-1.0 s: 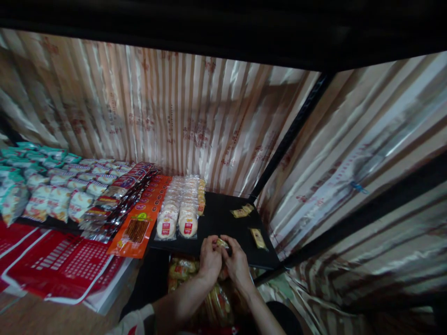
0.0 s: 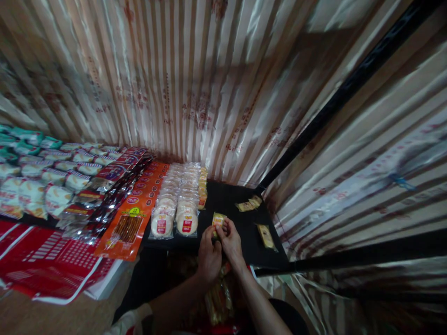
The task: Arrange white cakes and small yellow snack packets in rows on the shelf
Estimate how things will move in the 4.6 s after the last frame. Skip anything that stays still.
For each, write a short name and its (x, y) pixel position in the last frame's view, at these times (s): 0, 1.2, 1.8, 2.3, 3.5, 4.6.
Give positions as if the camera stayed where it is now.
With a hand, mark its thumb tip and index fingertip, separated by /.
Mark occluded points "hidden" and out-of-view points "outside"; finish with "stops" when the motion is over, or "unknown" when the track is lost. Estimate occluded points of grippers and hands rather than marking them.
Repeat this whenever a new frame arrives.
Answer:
small yellow snack packet: (219, 222) (204, 204) stops
small yellow snack packet: (266, 236) (266, 236) (266, 236) (266, 236) (231, 243) (219, 236)
left hand: (215, 243)/(215, 227) (210, 220)/(205, 212) (208, 222)/(204, 211) (209, 224)/(204, 214) (219, 258)/(214, 236) (214, 243)/(210, 238)
right hand: (218, 225)/(221, 219) (204, 206)/(205, 199) (204, 208)/(205, 201) (205, 209)/(207, 205) (237, 244)/(233, 235) (223, 227)/(224, 227)

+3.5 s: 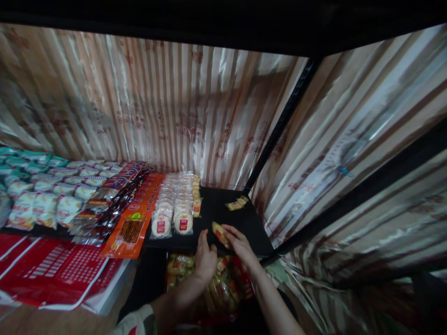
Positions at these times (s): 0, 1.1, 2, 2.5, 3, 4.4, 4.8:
small yellow snack packet: (221, 234) (211, 231) (199, 214) stops
small yellow snack packet: (233, 206) (233, 206) (233, 206) (233, 206) (233, 206) (227, 210) (214, 236)
left hand: (211, 247)/(207, 231) (207, 236)/(203, 233) (201, 231)/(200, 224) (201, 225)/(198, 217) (202, 226)/(198, 218) (211, 242)/(209, 228) (210, 241)/(208, 233)
right hand: (225, 232)/(222, 227) (214, 221)/(215, 222) (198, 214)/(199, 210) (198, 213)/(200, 208) (197, 214)/(199, 209) (234, 206)/(233, 204) (217, 223)/(215, 217)

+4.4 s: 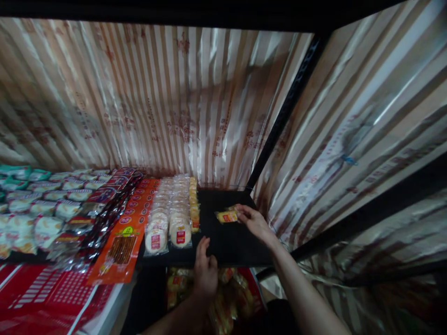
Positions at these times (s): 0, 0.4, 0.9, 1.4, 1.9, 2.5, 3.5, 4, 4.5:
small yellow snack packet: (228, 217) (215, 250) (202, 242) (197, 230) (197, 226) stops
small yellow snack packet: (236, 207) (236, 207) (236, 207) (236, 207) (236, 207) (236, 207) (229, 208) (220, 226) (208, 256)
left hand: (212, 257)/(209, 240) (210, 256)/(208, 246) (198, 258)/(196, 245) (198, 255)/(196, 241) (197, 252)/(197, 237) (196, 247)/(196, 235) (203, 255)/(207, 246) (207, 262)/(209, 248) (209, 267)/(205, 251)
right hand: (235, 214)/(234, 210) (217, 237)/(215, 228) (201, 247)/(201, 243) (200, 233)/(198, 228) (199, 230)/(199, 225) (198, 232)/(196, 226) (230, 212)/(231, 206) (222, 228)/(220, 224) (212, 251)/(208, 256)

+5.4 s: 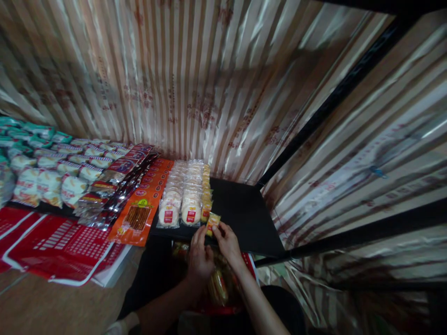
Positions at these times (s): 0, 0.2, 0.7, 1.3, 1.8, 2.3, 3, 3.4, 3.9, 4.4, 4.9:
left hand: (206, 248)/(206, 229) (206, 246)/(208, 227) (204, 243)/(209, 226) (203, 241)/(209, 226) (205, 240)/(209, 226) (208, 258)/(216, 255) (201, 300)/(202, 288) (199, 301)/(206, 288) (196, 300)/(206, 287) (194, 290)/(200, 282) (202, 280)/(205, 271)
right hand: (214, 228)/(212, 223) (212, 224)/(210, 221) (211, 222)/(209, 216) (211, 224)/(210, 217) (212, 223)/(211, 215) (219, 234)/(216, 227) (219, 290)/(215, 272) (219, 280)/(214, 275) (218, 276)/(217, 278) (226, 269)/(226, 271) (219, 276)/(215, 275)

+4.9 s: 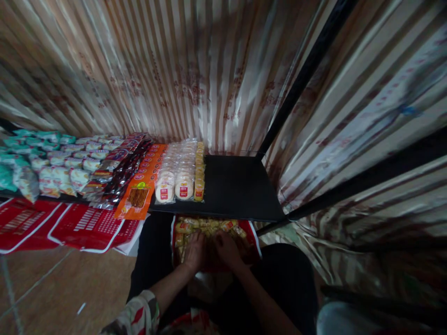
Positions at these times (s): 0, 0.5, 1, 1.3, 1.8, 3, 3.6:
small yellow snack packet: hidden (216, 237) (218, 238) (219, 221) (231, 196) (240, 194) (237, 177)
left hand: (201, 243)/(205, 237) (217, 236)/(214, 226) (212, 233)/(211, 220) (215, 217)/(212, 207) (226, 205)/(225, 198) (230, 194)/(229, 180) (237, 185)/(235, 178)
right hand: (217, 240)/(214, 240) (220, 231)/(219, 231) (221, 233)/(219, 228) (221, 226)/(219, 221) (236, 204)/(233, 206) (240, 198)/(240, 193) (239, 186)/(237, 182)

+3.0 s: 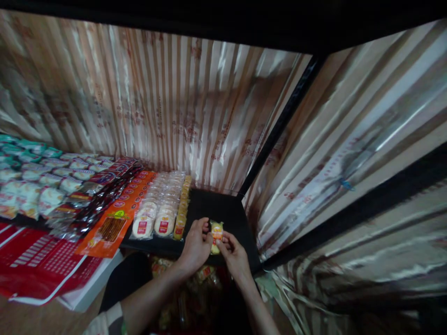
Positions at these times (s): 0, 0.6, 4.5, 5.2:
small yellow snack packet: (217, 236) (216, 219) (195, 183) (195, 183)
left hand: (207, 234)/(208, 219) (215, 224)/(215, 217) (184, 277)/(189, 276) (206, 224)/(207, 220)
right hand: (217, 240)/(218, 233) (218, 225)/(216, 221) unknown

